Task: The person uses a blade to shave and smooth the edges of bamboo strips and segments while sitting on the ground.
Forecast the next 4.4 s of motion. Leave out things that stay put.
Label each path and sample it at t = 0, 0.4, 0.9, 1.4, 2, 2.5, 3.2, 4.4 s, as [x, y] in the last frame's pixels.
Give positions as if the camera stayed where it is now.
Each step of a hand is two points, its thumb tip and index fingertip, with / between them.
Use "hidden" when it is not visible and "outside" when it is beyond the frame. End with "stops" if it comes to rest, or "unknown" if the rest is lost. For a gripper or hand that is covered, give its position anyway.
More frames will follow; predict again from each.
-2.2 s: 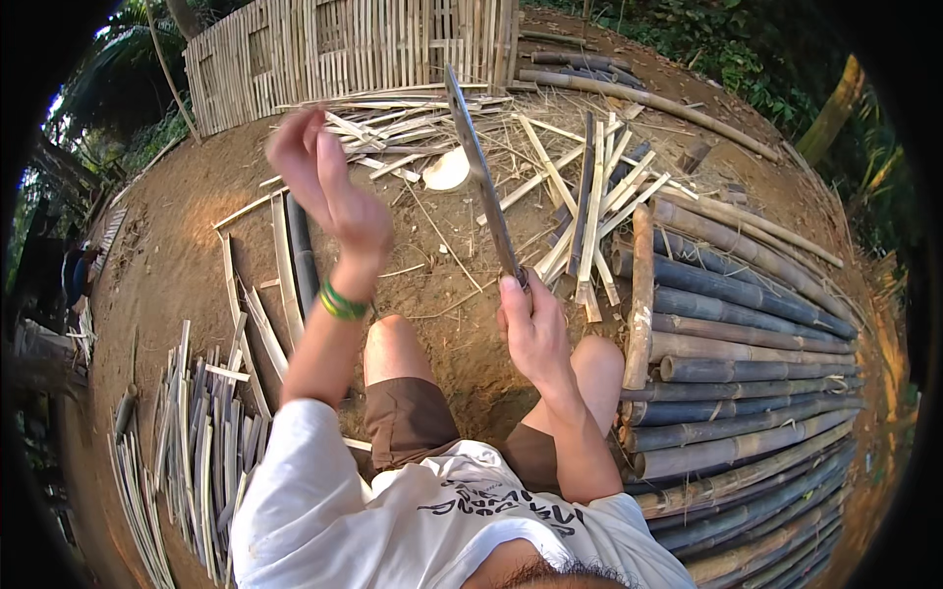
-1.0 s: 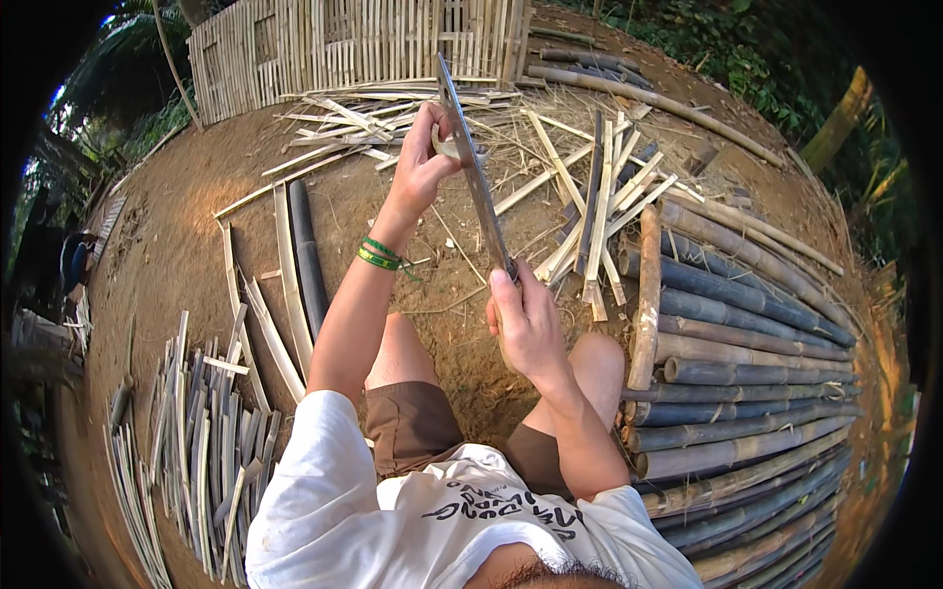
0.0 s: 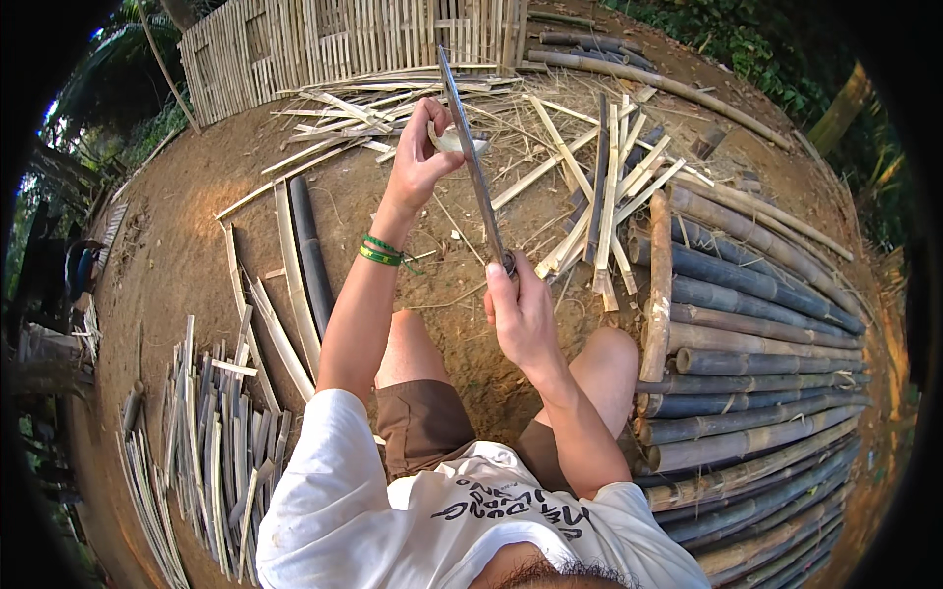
machete with perforated blade and wooden handle: [480, 191] [470, 200] [471, 197] [481, 191] [496, 188] [487, 165] [469, 133] [452, 141]
thick wooden club: [659, 286] [659, 286] [659, 286] [659, 286] [659, 286] [659, 286] [659, 286] [675, 258]
wide split bamboo piece: [451, 143] [459, 151] [457, 148] [473, 147] [470, 134] [458, 129] [462, 115] [507, 139]
left hand: [458, 159]/[440, 130] [457, 162]/[436, 136] [444, 162]/[437, 124] [472, 95]/[475, 10] [653, 57]/outside [613, 58]/outside outside [395, 189]/[382, 171]
right hand: [493, 266]/[496, 282] [486, 275]/[499, 290] [485, 272]/[491, 285] [494, 261]/[503, 279] [505, 242]/[510, 260] [499, 235]/[500, 255] [473, 192]/[474, 214] [650, 328]/[665, 320]

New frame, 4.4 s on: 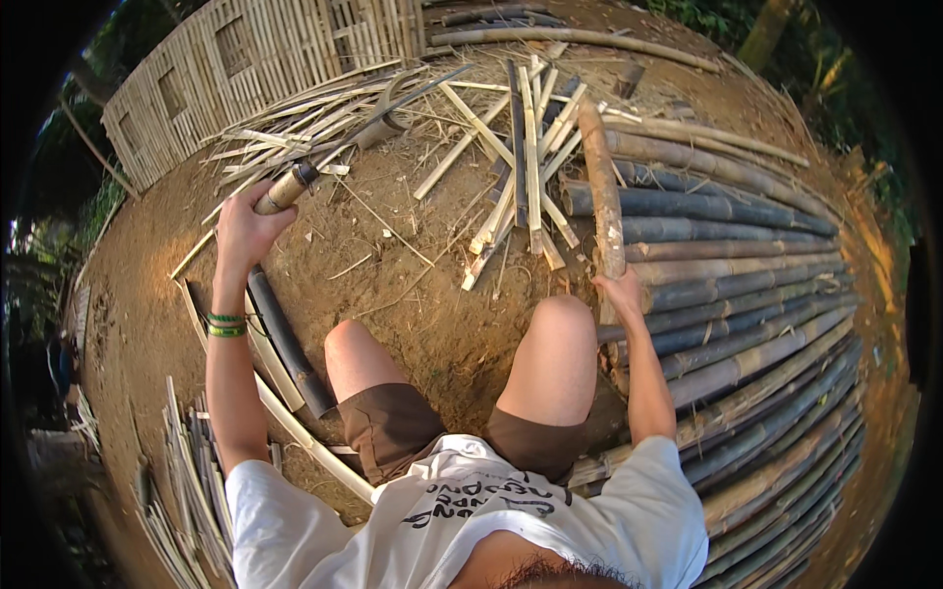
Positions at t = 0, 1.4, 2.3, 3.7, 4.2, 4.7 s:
machete with perforated blade and wooden handle: [336, 147] [259, 80] [291, 64] [320, 95] [350, 106] [365, 114]
thick wooden club: [604, 199] [492, 82] outside outside [449, 113] [443, 167]
wide split bamboo piece: [377, 130] [332, 85] [346, 66] [358, 78] [388, 79] [403, 86]
left hand: [293, 208]/[280, 195] [213, 164]/[202, 170] [241, 131]/[226, 140] [283, 143]/[263, 141] [325, 146]/[306, 147] [333, 150]/[317, 151]
right hand: [599, 277]/[615, 265] [467, 205]/[496, 128] outside outside [441, 185]/[458, 165] [436, 218]/[452, 201]

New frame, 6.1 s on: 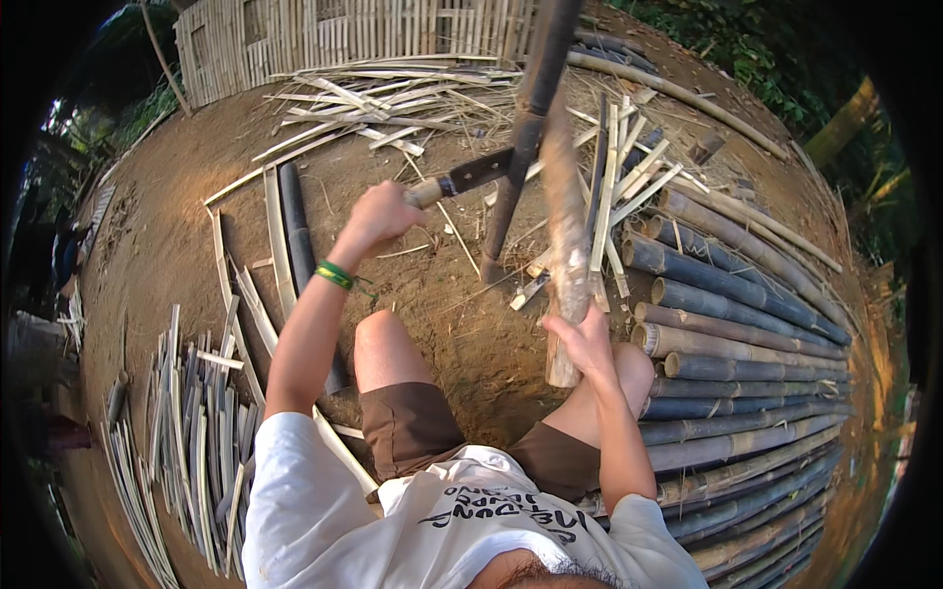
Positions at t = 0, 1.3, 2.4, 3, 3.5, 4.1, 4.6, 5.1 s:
machete with perforated blade and wooden handle: [464, 178] [491, 216] [465, 219] [434, 227] [454, 236] [468, 228] [483, 226] [488, 229]
thick wooden club: [567, 250] [578, 262] [670, 228] [649, 162] [545, 277] [574, 262] [541, 255] [553, 253]
wide split bamboo piece: [526, 140] [516, 194] [536, 176] [458, 147] [457, 192] [465, 217] [464, 219] [470, 215]
left hand: [417, 221]/[398, 212] [450, 250]/[438, 244] [423, 254]/[408, 244] [402, 263]/[389, 259] [420, 264]/[411, 257] [452, 243]/[441, 233] [466, 246]/[460, 233] [473, 239]/[462, 231]
right hand: [553, 312]/[567, 292] [580, 318]/[577, 311] [591, 298]/[611, 275] [591, 256]/[608, 229] [546, 324]/[549, 317] [576, 295]/[566, 301] [549, 295]/[549, 306] [554, 295]/[556, 302]

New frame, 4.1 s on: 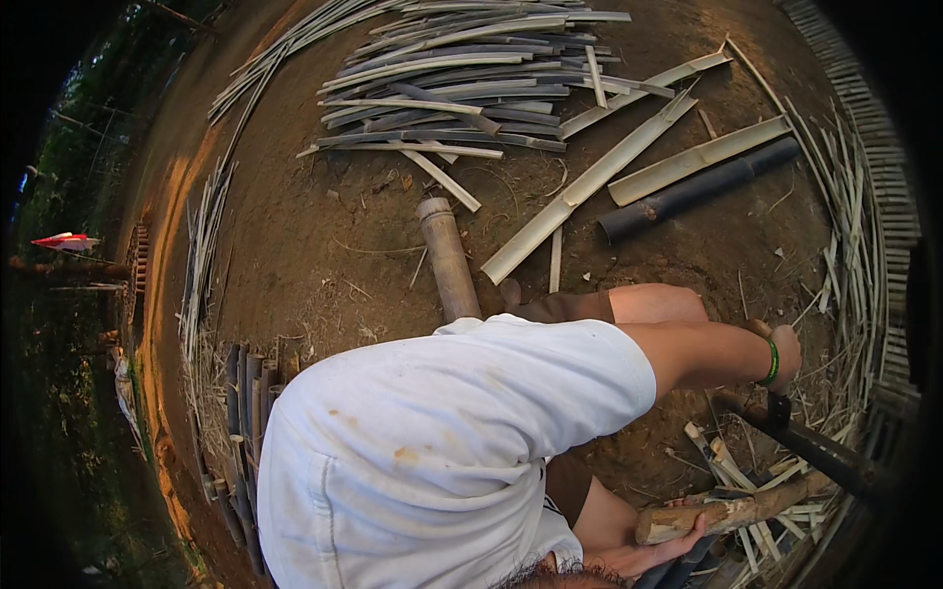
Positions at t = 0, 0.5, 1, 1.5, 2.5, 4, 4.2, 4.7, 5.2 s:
machete with perforated blade and wooden handle: [778, 403] [775, 417] [773, 423] [778, 419] [772, 376] [731, 400] [753, 433] [805, 365] [784, 361]
thick wooden club: [732, 514] [745, 482] [741, 491] [712, 502] [753, 561] outside [658, 555] stops
wide split bamboo piece: [810, 446] [805, 436] [808, 446] [826, 492] [835, 450] [759, 332] stops
left hand: [769, 387]/[776, 371] [762, 398]/[771, 387] [768, 408]/[774, 391] [761, 379]/[765, 363] [751, 346]/[756, 325] [700, 388]/[692, 373] [711, 430]/[708, 418] [757, 364]/[754, 357] [749, 378]/[737, 372]
right hand: [706, 517]/[698, 500] [710, 488]/[696, 482] [708, 492]/[697, 486] [695, 499]/[691, 490] [718, 548]/[729, 548] [598, 568]/[595, 583] [663, 504]/[665, 498] [678, 408]/[692, 396] [661, 435]/[673, 429]

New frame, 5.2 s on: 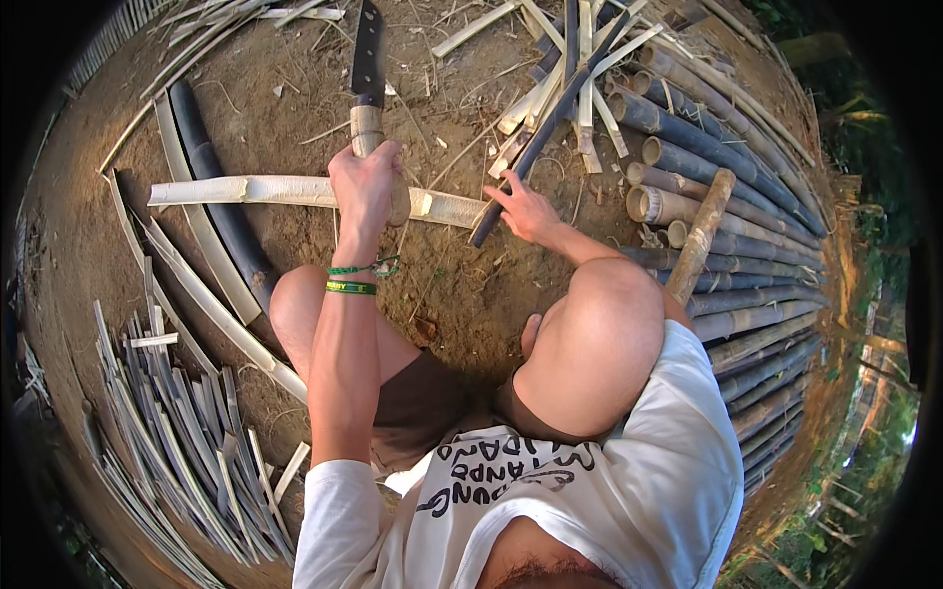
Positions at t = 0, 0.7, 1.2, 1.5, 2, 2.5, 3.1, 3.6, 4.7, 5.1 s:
machete with perforated blade and wooden handle: [367, 88] [516, 201] [507, 238] [508, 237] [512, 241] [514, 207] [443, 167] [440, 190] [566, 209] [556, 224]
wide split bamboo piece: [312, 191] [312, 191] [325, 188] [322, 187] [343, 90] [316, 85] [249, 76] [228, 96] [560, 45] [564, 45]
left hand: [398, 137]/[395, 155] [266, 147]/[262, 127] [291, 183]/[292, 199] [287, 180]/[287, 185] [352, 100]/[343, 60] [306, 54]/[300, 51] [318, 64]/[268, 33] [290, 80]/[259, 42] [584, 54]/[577, 24] [601, 72]/[592, 39]
right hand: [503, 208]/[495, 193] [509, 237]/[505, 237] [524, 284]/[532, 263] [527, 287]/[537, 261] [522, 294]/[534, 271] [517, 265]/[529, 245] [449, 223]/[457, 215] [445, 216]/[452, 232] [560, 252]/[557, 262] [554, 254]/[552, 270]

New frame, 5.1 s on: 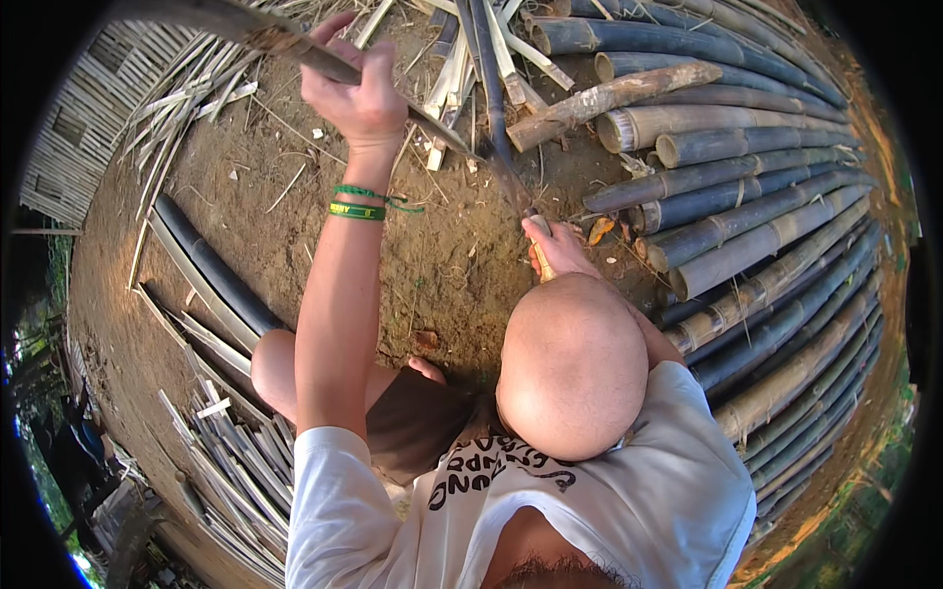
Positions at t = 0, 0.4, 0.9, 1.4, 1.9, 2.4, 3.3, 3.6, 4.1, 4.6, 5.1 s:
machete with perforated blade and wooden handle: [516, 194] [523, 216] hidden hidden hidden hidden hidden [147, 60] [157, 85] [148, 114] [140, 103]
wide split bamboo piece: [317, 56] [190, 127] [116, 121] outside hidden hidden hidden hidden hidden hidden hidden
left hand: [384, 43]/[358, 19] [219, 101]/[202, 75] [204, 116]/[178, 126] [245, 101]/[213, 119] [239, 149]/[166, 166] unknown
right hand: [524, 227]/[531, 243] [524, 251]/[541, 249] outside unknown

